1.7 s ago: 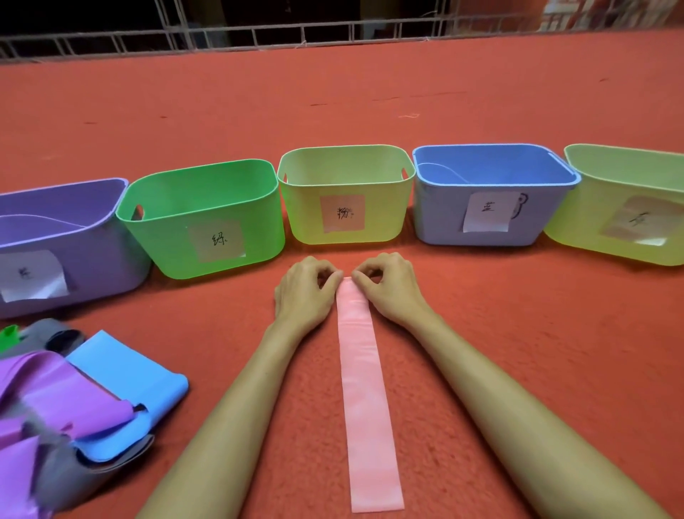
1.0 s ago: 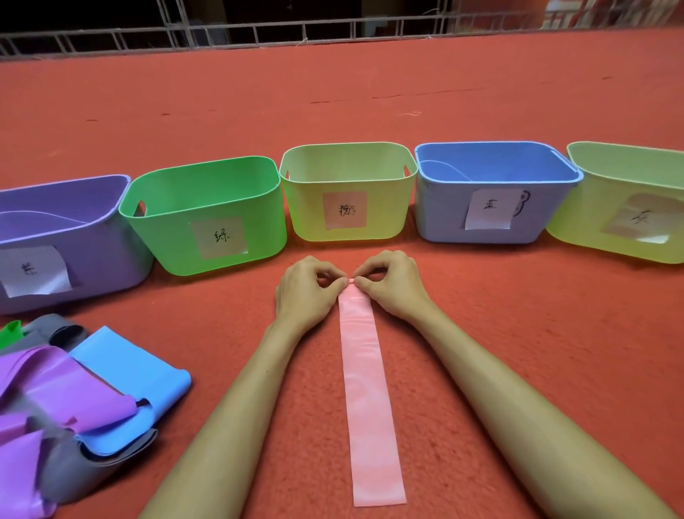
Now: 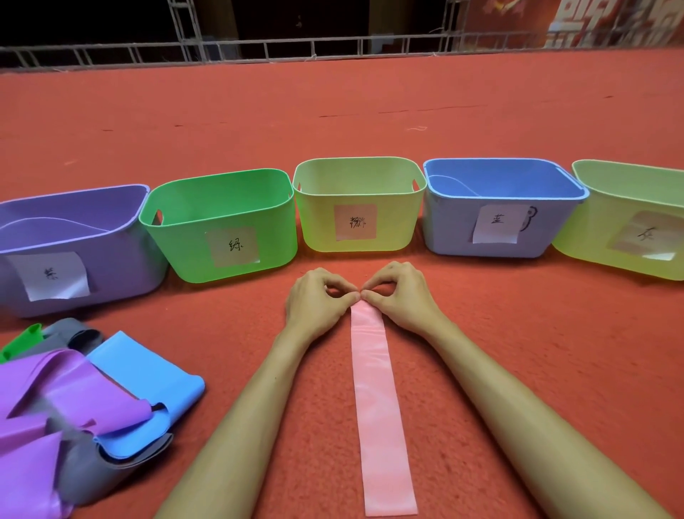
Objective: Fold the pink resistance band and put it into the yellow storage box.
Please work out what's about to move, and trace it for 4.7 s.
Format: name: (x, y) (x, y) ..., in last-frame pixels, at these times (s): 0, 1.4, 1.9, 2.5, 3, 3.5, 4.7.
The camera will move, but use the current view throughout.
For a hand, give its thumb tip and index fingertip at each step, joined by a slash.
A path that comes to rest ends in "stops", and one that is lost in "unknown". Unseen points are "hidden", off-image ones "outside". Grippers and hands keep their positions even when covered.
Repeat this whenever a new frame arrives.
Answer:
pink resistance band: (377, 399) (377, 402) (374, 396) (373, 399) (373, 398) (374, 393) (374, 382)

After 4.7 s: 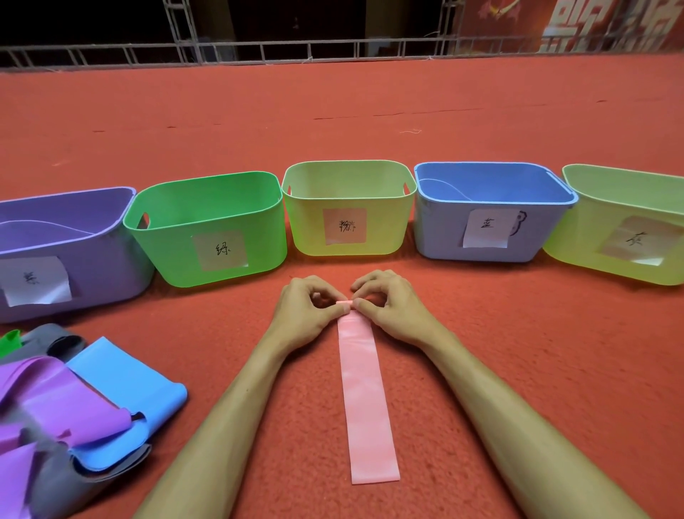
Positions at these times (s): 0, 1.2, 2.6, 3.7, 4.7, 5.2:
pink resistance band: (363, 388) (365, 378) (361, 360) (363, 365) (358, 352) (356, 355)
right hand: (354, 302)/(353, 305) (358, 299)/(356, 297) (360, 303)/(354, 294) (356, 308)/(356, 309) (358, 303)/(352, 303) (358, 318)/(357, 313)

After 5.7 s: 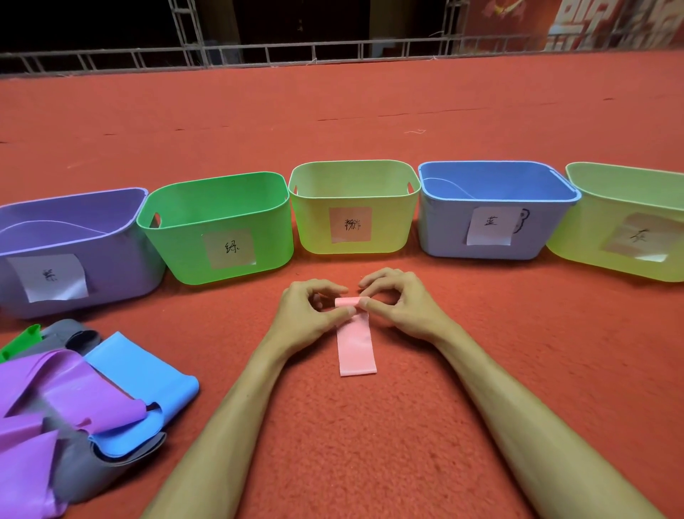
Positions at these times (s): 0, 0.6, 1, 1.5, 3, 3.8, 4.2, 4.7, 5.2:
pink resistance band: (355, 336) (354, 330) (350, 326) (352, 322) (351, 308) (354, 296) (349, 286) (343, 150) (354, 189)
left hand: (353, 310)/(351, 294) (358, 307)/(355, 299) (348, 301)/(349, 296) (348, 301)/(349, 304) (349, 298)/(350, 300) (350, 312)/(348, 302) (351, 298)/(345, 293) (349, 151)/(340, 153) (357, 197)/(348, 188)
right hand: (360, 301)/(359, 301) (362, 299)/(358, 296) (360, 296)/(356, 294) (361, 301)/(356, 292) (359, 297)/(357, 289) (357, 307)/(356, 276) (351, 297)/(355, 282) (347, 162)/(347, 151) (354, 203)/(363, 188)

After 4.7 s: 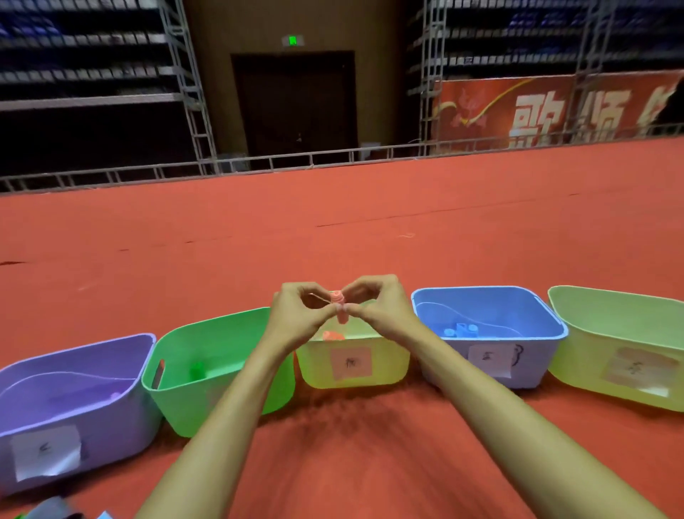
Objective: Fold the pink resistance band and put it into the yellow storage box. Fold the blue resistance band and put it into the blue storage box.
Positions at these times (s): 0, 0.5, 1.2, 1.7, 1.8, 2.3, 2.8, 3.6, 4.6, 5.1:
pink resistance band: (340, 305) (352, 320) (352, 333) hidden hidden hidden hidden hidden hidden hidden
blue resistance band: (104, 516) (104, 516) (104, 516) (104, 516) (104, 516) outside (285, 481) outside outside outside
left hand: (345, 306)/(338, 304) (355, 328)/(347, 318) (342, 324)/(339, 312) (224, 414)/(219, 425) (173, 468)/(168, 481) outside (297, 502)/(294, 464) (324, 455)/(348, 462) (281, 477)/(340, 452) outside
right hand: (344, 312)/(344, 302) (353, 334)/(361, 318) (364, 319)/(363, 314) (266, 395)/(271, 398) (223, 498)/(227, 495) outside (282, 428)/(284, 439) outside/(362, 473) (362, 424)/(361, 432) (373, 406)/(373, 407)

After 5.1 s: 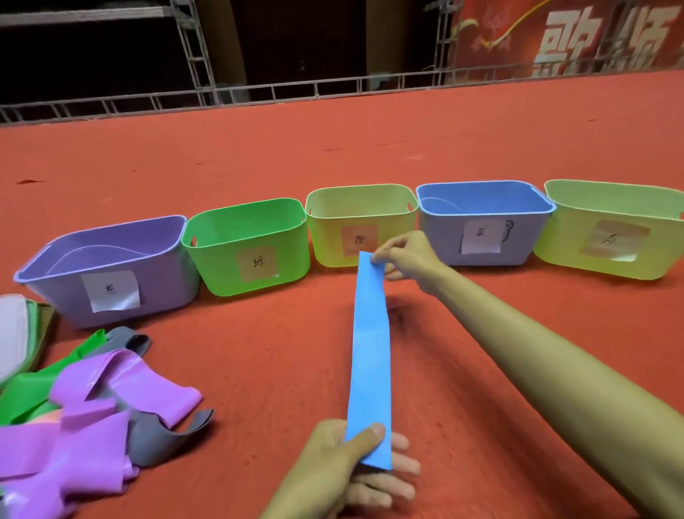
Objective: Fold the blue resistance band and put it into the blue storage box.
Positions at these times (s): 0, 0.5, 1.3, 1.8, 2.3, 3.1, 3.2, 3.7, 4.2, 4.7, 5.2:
blue resistance band: (371, 358) (371, 389) (373, 402) (372, 404) (373, 405) (374, 406) (374, 406) (374, 407) (375, 408) (374, 407) (371, 397)
left hand: (386, 427)/(404, 447) (380, 416)/(376, 453) (354, 300)/(353, 301) (355, 305)/(354, 305) (357, 303)/(353, 306) (356, 312)/(353, 310) (354, 307)/(352, 309) (356, 313)/(353, 311) stops
right hand: (377, 263)/(377, 262) (363, 303)/(361, 301) (361, 294)/(365, 300) (363, 307)/(364, 306) (366, 305)/(366, 306) (367, 311)/(368, 312) (367, 313)/(368, 312) (367, 308)/(365, 311) (367, 319)/(368, 318) (364, 317)/(365, 316) (366, 310)/(364, 310)

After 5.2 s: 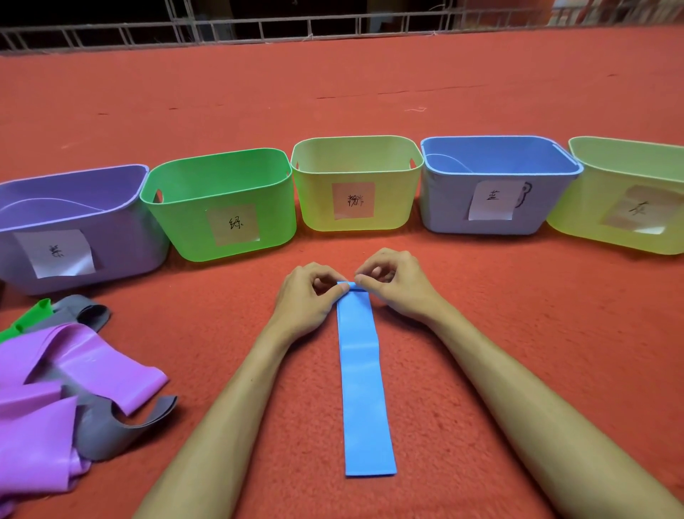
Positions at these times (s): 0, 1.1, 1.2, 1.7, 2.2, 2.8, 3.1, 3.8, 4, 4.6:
blue resistance band: (361, 376) (362, 356) (361, 355) (360, 352) (362, 348) (360, 343) (360, 336) (361, 332) stops

